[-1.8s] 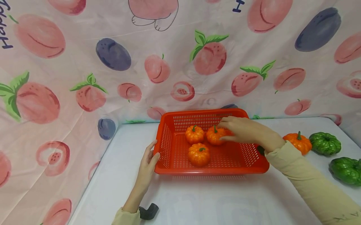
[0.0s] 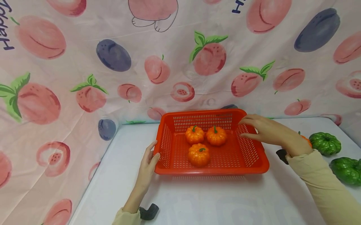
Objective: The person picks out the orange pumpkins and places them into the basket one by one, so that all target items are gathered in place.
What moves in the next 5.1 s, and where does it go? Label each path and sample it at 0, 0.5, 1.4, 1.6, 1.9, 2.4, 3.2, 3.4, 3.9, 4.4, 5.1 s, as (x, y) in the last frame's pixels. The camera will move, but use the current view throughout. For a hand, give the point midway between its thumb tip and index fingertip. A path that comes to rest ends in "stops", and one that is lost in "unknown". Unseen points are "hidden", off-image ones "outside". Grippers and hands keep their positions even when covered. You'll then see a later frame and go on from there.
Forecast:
right hand: (241, 132) (247, 132) (254, 132) (256, 132) (259, 133) (265, 136) (277, 138) (280, 138) (283, 139) (285, 140) (285, 144)

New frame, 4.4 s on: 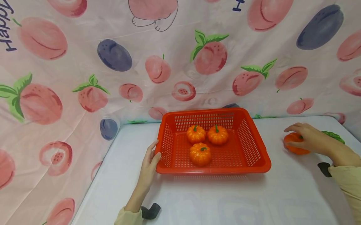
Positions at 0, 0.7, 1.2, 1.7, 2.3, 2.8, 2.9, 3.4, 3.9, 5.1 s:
small orange pumpkin: (298, 144) (297, 143) (297, 143) (294, 142) (289, 140) (286, 139) (285, 138) (283, 137) (280, 136) (271, 131)
right hand: (287, 139) (287, 143) (286, 144) (283, 143) (279, 141) (276, 139) (276, 139) (273, 138) (271, 137) (263, 134)

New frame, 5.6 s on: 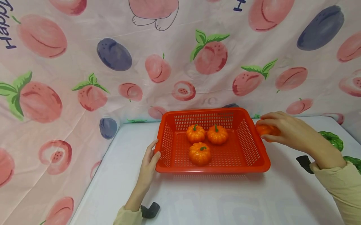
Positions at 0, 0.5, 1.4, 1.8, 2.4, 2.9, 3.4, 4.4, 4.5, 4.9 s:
small orange pumpkin: (269, 131) (264, 130) (254, 130) (248, 131) (240, 133) (235, 134) (231, 136) (225, 144) stops
right hand: (261, 134) (256, 132) (245, 133) (240, 135) (231, 138) (227, 139) (222, 139) (216, 146) stops

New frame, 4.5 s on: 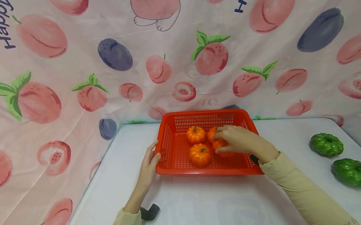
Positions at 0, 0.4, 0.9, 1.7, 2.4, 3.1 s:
small orange pumpkin: (225, 146) (224, 148) (224, 151) (223, 156) stops

